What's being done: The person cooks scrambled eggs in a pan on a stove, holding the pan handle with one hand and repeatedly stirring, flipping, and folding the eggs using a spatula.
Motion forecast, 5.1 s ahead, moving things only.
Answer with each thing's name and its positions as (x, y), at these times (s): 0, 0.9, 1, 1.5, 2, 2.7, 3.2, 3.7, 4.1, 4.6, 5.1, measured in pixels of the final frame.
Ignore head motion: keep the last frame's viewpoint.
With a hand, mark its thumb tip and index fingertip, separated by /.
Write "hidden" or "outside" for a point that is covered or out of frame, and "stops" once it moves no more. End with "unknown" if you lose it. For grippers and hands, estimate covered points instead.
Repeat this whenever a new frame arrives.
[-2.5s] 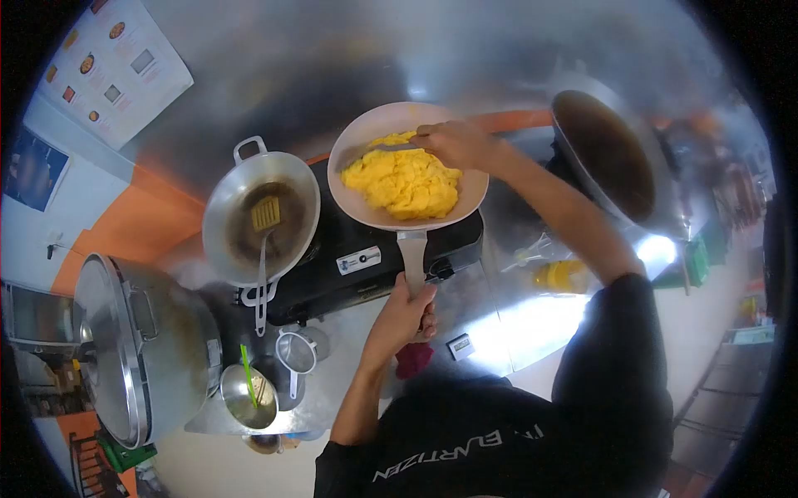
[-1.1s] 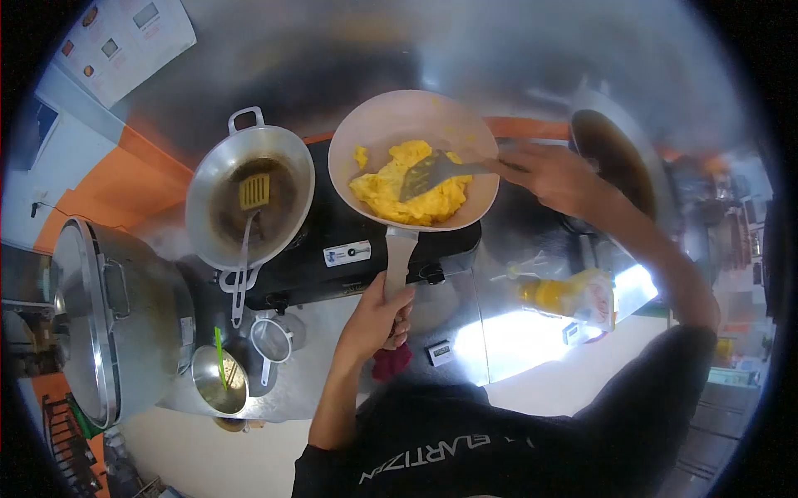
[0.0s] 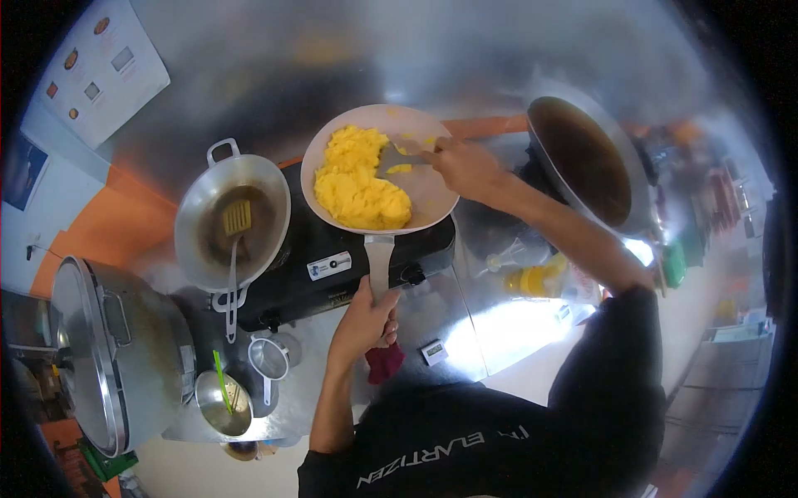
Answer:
gray slotted spatula: (428, 158) (396, 144) (404, 146) (466, 190) (439, 143) (444, 127) (382, 140) (451, 176) (454, 184) (467, 169) (473, 151)
scrambled eggs: (357, 187) (354, 184) (357, 189) (371, 193) (371, 185) (362, 181) (369, 190) (380, 188) (388, 186) (369, 186) (373, 187)
left hand: (401, 294)/(392, 288) (388, 289)/(380, 286) (381, 290)/(375, 287) (380, 290)/(375, 286) (383, 293)/(377, 288) (385, 293)/(379, 287) (379, 290)/(371, 285) (372, 287)/(369, 285) (379, 291)/(373, 285) (387, 292)/(381, 285) (386, 296)/(378, 289)
right hand: (444, 164)/(424, 151) (407, 148)/(400, 140) (425, 148)/(410, 141) (511, 197)/(472, 186) (459, 149)/(429, 136) (467, 128)/(466, 123) (389, 147)/(387, 140) (499, 166)/(471, 167) (485, 192)/(456, 181) (487, 157)/(469, 153) (475, 144)/(470, 140)

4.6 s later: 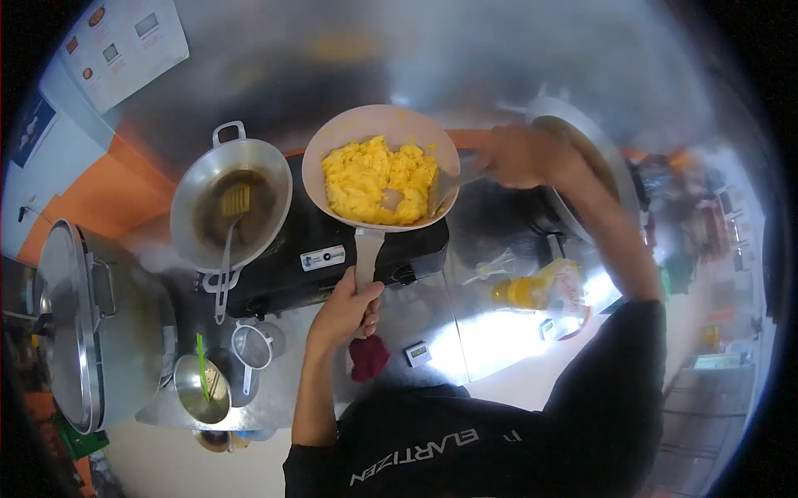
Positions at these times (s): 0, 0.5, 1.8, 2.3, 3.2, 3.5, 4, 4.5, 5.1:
beige frying pan: (380, 168) (382, 170) (368, 171) (379, 172) (379, 169) (377, 168) (385, 170) (390, 177) (383, 186)
gray slotted spatula: (471, 174) (479, 158) (435, 170) (391, 170) (386, 150) (401, 110) (385, 152) (482, 170) (489, 162)
scrambled eggs: (375, 181) (378, 182) (360, 177) (369, 185) (363, 186) (363, 179) (376, 186) (381, 187) (373, 197)
left hand: (382, 286)/(376, 279) (381, 289)/(373, 283) (374, 284)/(371, 280) (388, 289)/(381, 288) (384, 291)/(378, 283) (381, 290)/(376, 281) (379, 288)/(373, 280) (374, 281)/(383, 273) (396, 290)/(398, 282)
right hand: (491, 164)/(475, 159) (481, 151)/(476, 147) (446, 162)/(443, 160) (398, 173)/(398, 165) (403, 155)/(388, 147) (437, 127)/(426, 119) (400, 147)/(378, 147) (517, 175)/(491, 160) (500, 170)/(480, 160)

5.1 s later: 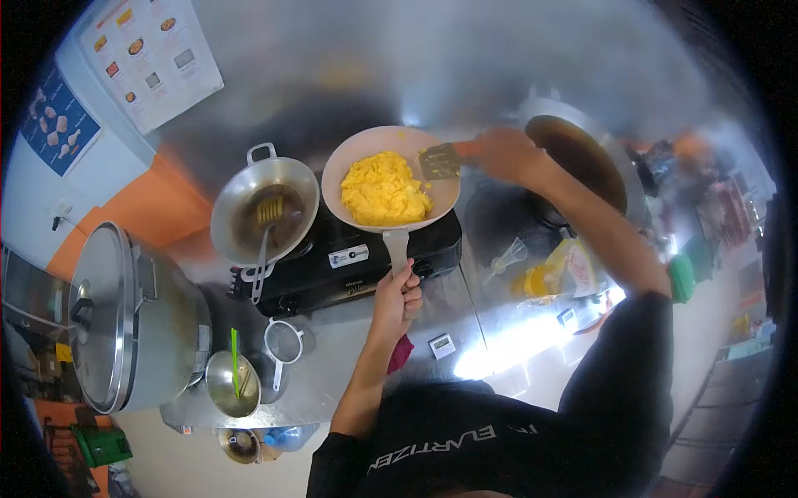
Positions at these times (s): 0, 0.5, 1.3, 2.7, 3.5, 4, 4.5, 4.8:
beige frying pan: (391, 179) (387, 172) (409, 159) (410, 157) (402, 156) stops
gray slotted spatula: (478, 152) (466, 136) (452, 152) (441, 140) (428, 146) (455, 145) (449, 140) (479, 140)
scrambled eggs: (384, 189) (380, 182) (400, 176) (396, 170) (387, 173) (392, 159) (392, 167) (395, 160)
left hand: (409, 266)/(411, 261) (425, 256)/(423, 247) (444, 247)/(439, 249) (444, 247)/(435, 244) stops
right hand: (487, 156)/(470, 152) (458, 148)/(466, 131) (455, 156)/(452, 151) (458, 147)/(446, 137) (430, 151)/(426, 146) (492, 144)/(460, 134) (468, 152)/(454, 137) (490, 138)/(462, 128)

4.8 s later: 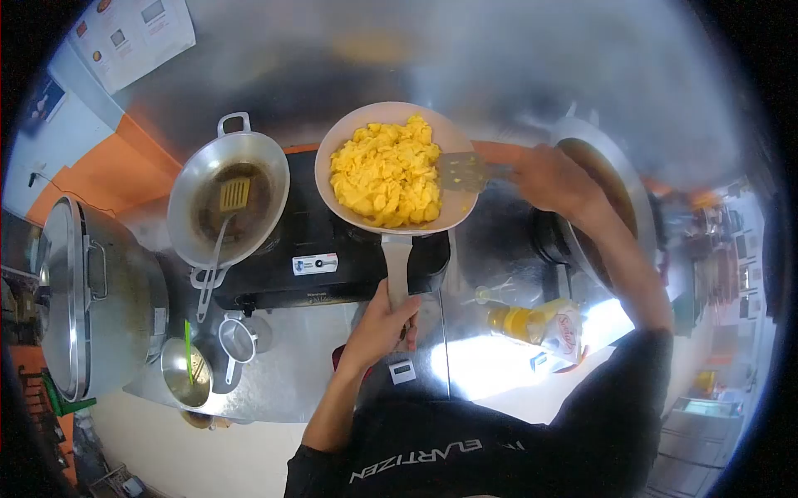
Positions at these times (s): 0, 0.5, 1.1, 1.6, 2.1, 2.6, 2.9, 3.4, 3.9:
gray slotted spatula: (504, 172) (429, 165) (466, 200) (439, 188) (459, 110) (417, 158) (420, 156) (445, 109) (381, 131)
left hand: (421, 299)/(411, 289) (415, 301)/(399, 282) (415, 299)/(403, 284) (414, 303)/(402, 287) stops
right hand: (518, 174)/(485, 149) (427, 172)/(434, 167) (510, 213)/(476, 195) (465, 202)/(438, 180) (482, 133)/(483, 110) (430, 161)/(433, 153) (438, 147)/(443, 157) (458, 110)/(467, 105) (395, 125)/(393, 117)

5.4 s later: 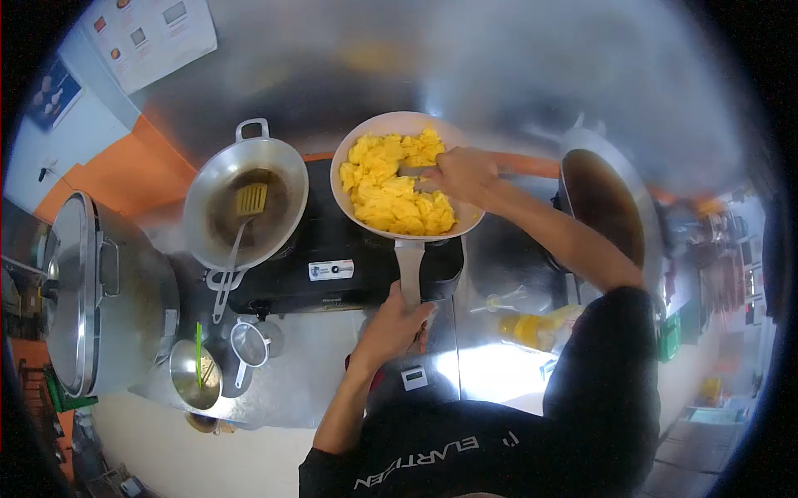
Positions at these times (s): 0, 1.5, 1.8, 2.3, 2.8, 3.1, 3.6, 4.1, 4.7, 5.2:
gray slotted spatula: (434, 172) (491, 201) (463, 176) (466, 193) (454, 178) (493, 180) (462, 168) (500, 194) (448, 173) (474, 148)
scrambled eggs: (391, 186) (395, 175) (386, 168) (390, 171) (390, 176) (397, 180) (389, 177) (394, 178) stops
left hand: (433, 305)/(416, 292) (438, 307)/(426, 288) (438, 301)/(426, 295) (435, 304)/(421, 294) (439, 302)/(424, 289) (439, 300)/(428, 286) (440, 303)/(428, 285) (439, 303)/(429, 282) (439, 302)/(425, 287) (428, 308)/(421, 291)
right hand: (428, 182)/(448, 177) (516, 205)/(497, 191) (488, 194)/(472, 175) (464, 193)/(469, 186) (470, 189)/(462, 177) (541, 190)/(517, 173) (479, 193)/(464, 168) (494, 186)/(480, 177) (443, 180)/(453, 178) (487, 149)/(494, 143)

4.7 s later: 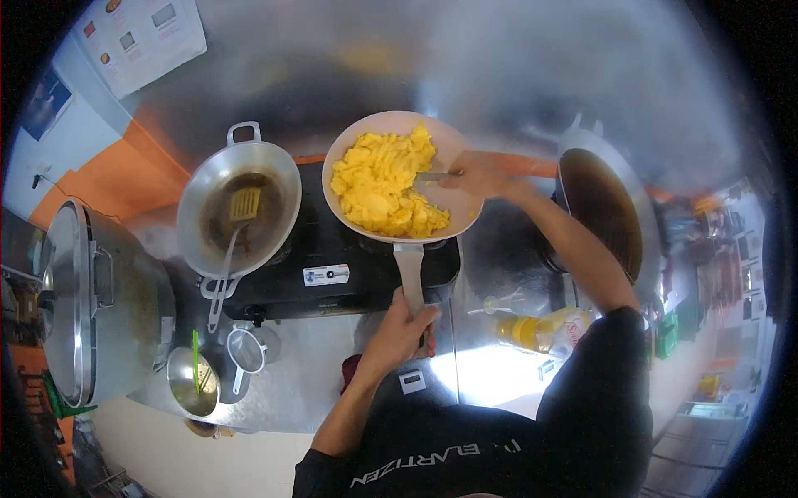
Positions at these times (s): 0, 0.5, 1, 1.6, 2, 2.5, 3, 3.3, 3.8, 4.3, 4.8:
gray slotted spatula: (444, 176) (470, 150) (445, 134) (446, 155) (458, 130) (499, 213) (471, 251) (480, 274) (480, 295) (483, 302) (475, 286)
left hand: (436, 308)/(422, 293) (425, 315)/(418, 297) (421, 313)/(406, 293) (420, 314)/(406, 295) (423, 317)/(412, 296) (398, 319)/(421, 310) (368, 421)/(369, 401) (328, 463)/(327, 451) (361, 396)/(358, 389) (369, 397)/(367, 392) (333, 436)/(334, 433)
right hand: (439, 183)/(450, 180) (484, 151)/(491, 145) (462, 147)/(461, 137) (450, 152)/(459, 157) (470, 128)/(483, 131) (526, 238)/(518, 217) (474, 305)/(484, 276) (475, 329)/(482, 300) (473, 330)/(476, 299) (475, 343)/(480, 310) (470, 333)/(477, 307)

